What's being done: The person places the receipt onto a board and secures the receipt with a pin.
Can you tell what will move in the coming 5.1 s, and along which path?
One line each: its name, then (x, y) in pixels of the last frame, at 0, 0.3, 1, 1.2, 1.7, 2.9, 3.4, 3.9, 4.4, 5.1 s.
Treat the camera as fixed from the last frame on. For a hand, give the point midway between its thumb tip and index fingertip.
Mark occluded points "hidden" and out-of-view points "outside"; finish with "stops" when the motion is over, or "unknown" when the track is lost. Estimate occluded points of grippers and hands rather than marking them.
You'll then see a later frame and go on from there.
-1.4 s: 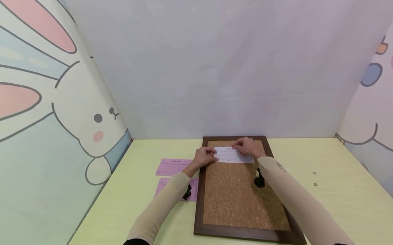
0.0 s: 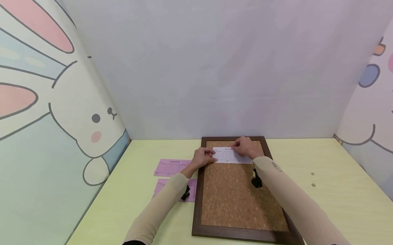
left hand: (216, 159) (216, 159) (216, 159) (216, 159) (216, 158) (215, 156) (200, 159) (175, 160) (161, 166) (154, 165)
right hand: (233, 150) (233, 150) (234, 150) (234, 150) (233, 150) (237, 148) (249, 160) (249, 164) (237, 168) (232, 171)

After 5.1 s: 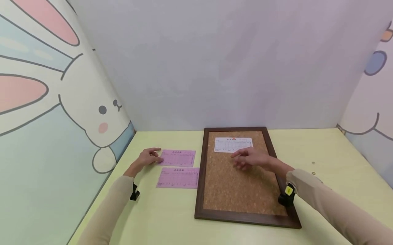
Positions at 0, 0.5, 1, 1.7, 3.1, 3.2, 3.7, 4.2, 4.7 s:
pink paper receipt: (177, 158) (178, 158) (178, 158) (173, 157) (188, 156) (189, 156) (196, 157) (207, 158) (218, 158)
left hand: (160, 156) (162, 157) (162, 157) (156, 157) (169, 157) (170, 157) (177, 157) (186, 160) (197, 159)
right hand: (235, 160) (234, 162) (233, 161) (225, 158) (210, 158) (211, 159) (218, 158) (229, 159) (239, 159)

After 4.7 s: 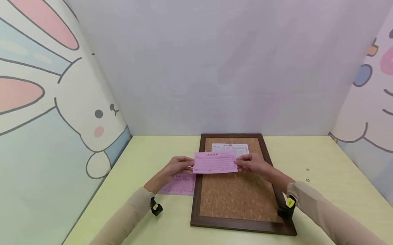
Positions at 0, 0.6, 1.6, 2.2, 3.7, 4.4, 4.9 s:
pink paper receipt: (215, 163) (223, 165) (228, 166) (231, 167) (232, 171) stops
left hand: (193, 165) (203, 166) (208, 167) (211, 169) (215, 174) stops
right hand: (236, 164) (244, 167) (250, 169) (253, 172) (256, 174) (277, 171) (298, 167)

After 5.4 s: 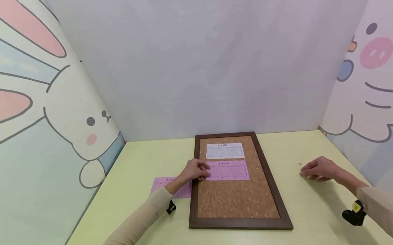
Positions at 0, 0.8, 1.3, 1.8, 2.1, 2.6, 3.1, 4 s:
dark metal thumbtack: (301, 174) (297, 172) (291, 170) (273, 166) (264, 165) hidden hidden hidden
right hand: (307, 174) (304, 178) (297, 173) (277, 169) (268, 169) (245, 174) (232, 180) (233, 180)

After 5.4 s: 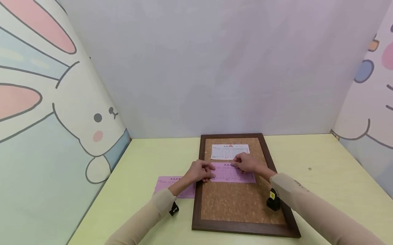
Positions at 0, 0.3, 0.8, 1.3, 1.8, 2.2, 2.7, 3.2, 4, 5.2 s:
left hand: (216, 176) (215, 176) (215, 176) (215, 176) (215, 176) (215, 177) (215, 177) (214, 177) (214, 176) (185, 181)

